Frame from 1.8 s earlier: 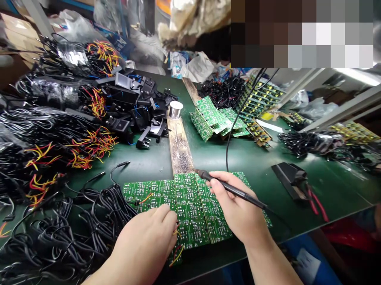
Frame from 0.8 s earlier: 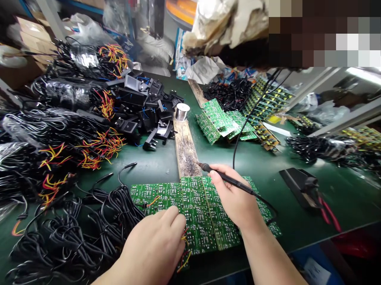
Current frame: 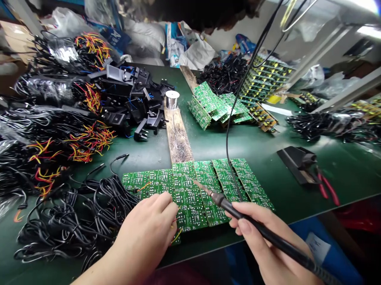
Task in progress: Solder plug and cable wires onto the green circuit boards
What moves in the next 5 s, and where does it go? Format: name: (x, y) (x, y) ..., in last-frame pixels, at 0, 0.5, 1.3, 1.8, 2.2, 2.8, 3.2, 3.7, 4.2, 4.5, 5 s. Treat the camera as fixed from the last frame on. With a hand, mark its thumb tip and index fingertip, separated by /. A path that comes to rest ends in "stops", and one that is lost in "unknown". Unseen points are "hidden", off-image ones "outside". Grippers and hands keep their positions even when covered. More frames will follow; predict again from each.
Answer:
black soldering iron: (253, 225) (205, 211) (225, 220) (253, 231) (250, 234) (218, 216) (200, 213) (214, 202) (224, 206) (230, 208) (238, 200)
black cable with red and yellow leads: (176, 218) (179, 210) (177, 210) (176, 211) (174, 214) (177, 214) (178, 212) stops
left hand: (172, 213)/(171, 224) (173, 212)/(177, 214) (175, 208)/(175, 212) (174, 208)/(174, 214) (175, 208)/(174, 214) (174, 209)/(173, 214) (175, 211)/(175, 213) (170, 187)/(171, 193) (169, 189)/(167, 198) stops
right hand: (243, 220)/(235, 207) (190, 209)/(191, 194) (211, 211)/(208, 201) (230, 219)/(222, 216) (228, 225)/(221, 220) (199, 213)/(196, 201) (187, 203)/(180, 193) (199, 195)/(195, 185) unknown

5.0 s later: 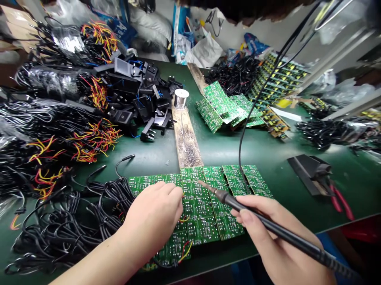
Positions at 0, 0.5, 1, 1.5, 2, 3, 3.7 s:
black soldering iron: (262, 220) (228, 170) (225, 168) (219, 206) (213, 213) (255, 226) (257, 230)
black cable with red and yellow leads: (182, 196) (182, 198) (187, 210) (188, 200) (190, 200) (187, 198) (182, 199)
left hand: (178, 198)/(176, 209) (176, 197)/(177, 207) (183, 208)/(184, 216) (184, 205)/(184, 210) (184, 201)/(184, 205) (180, 200)/(181, 206) (181, 200)/(181, 205)
right hand: (242, 212)/(235, 202) (208, 162)/(204, 159) (207, 161)/(203, 159) (202, 197)/(200, 186) (205, 200)/(198, 190) (239, 215)/(230, 214) (249, 223)/(241, 213)

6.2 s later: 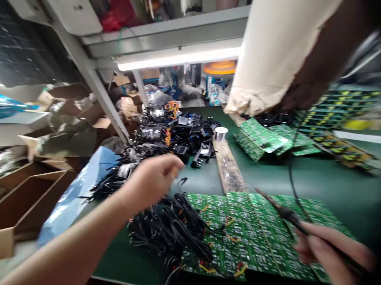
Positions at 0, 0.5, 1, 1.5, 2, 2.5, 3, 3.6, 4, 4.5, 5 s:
black soldering iron: hidden (267, 239) (282, 234) (307, 234) (261, 217) (300, 225) (297, 226) (295, 226) (298, 222) (278, 196) (279, 195)
black cable with red and yellow leads: (177, 168) (238, 222) (242, 224) (229, 196) (237, 205) (226, 201) (227, 204) (227, 203) (226, 201) stops
left hand: (175, 168)/(174, 171) (237, 232)/(237, 241) (243, 226)/(242, 233) (225, 199)/(227, 205) (236, 205)/(236, 211) (225, 201)/(225, 206) (225, 202)/(224, 208) (226, 202)/(224, 208) (225, 202)/(224, 208) (223, 197)/(228, 207) (223, 195)/(224, 207)

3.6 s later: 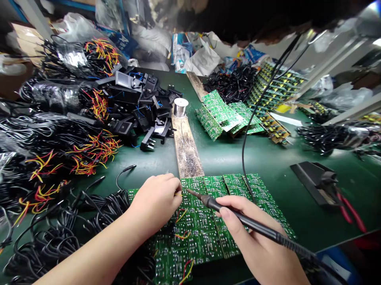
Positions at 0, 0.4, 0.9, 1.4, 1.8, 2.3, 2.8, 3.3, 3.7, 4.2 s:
black soldering iron: (244, 219) (248, 213) (231, 182) (232, 181) (252, 204) (253, 224) (246, 221) (254, 223) (256, 196) (232, 176)
right hand: (223, 208)/(217, 204) (225, 198)/(218, 194) (212, 170)/(208, 168) (213, 170)/(209, 168) (231, 191)/(225, 187) (237, 213)/(229, 207) (228, 209)/(221, 206) (234, 210)/(226, 205) (233, 186)/(226, 184) (216, 167)/(211, 165)

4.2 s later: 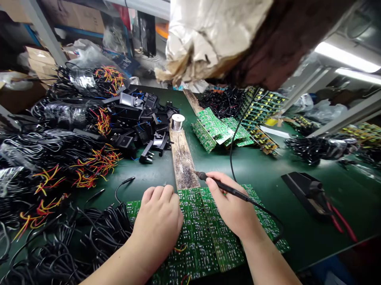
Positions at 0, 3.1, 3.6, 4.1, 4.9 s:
black soldering iron: (225, 188) hidden hidden (297, 283) (270, 275)
black cable with red and yellow leads: (180, 205) (172, 209) stops
black cable with red and yellow leads: hidden (7, 218) outside (139, 229) (214, 262)
left hand: (177, 203)/(176, 210) outside/(5, 209) outside (156, 214)/(143, 232) (223, 255)/(211, 272)

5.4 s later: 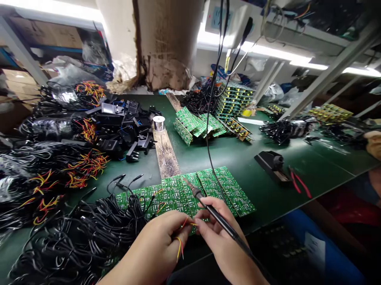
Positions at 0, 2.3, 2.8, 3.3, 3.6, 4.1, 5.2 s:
black soldering iron: (221, 222) hidden hidden (262, 257) (220, 249) (221, 243) hidden
black cable with red and yellow leads: (183, 232) (194, 243) (194, 244) (194, 243) (196, 244) stops
left hand: (192, 225)/(193, 234) (188, 232)/(189, 239) (188, 233)/(189, 239) (188, 233)/(189, 241) (186, 235)/(188, 244) (190, 236)/(192, 244) (190, 236)/(190, 245)

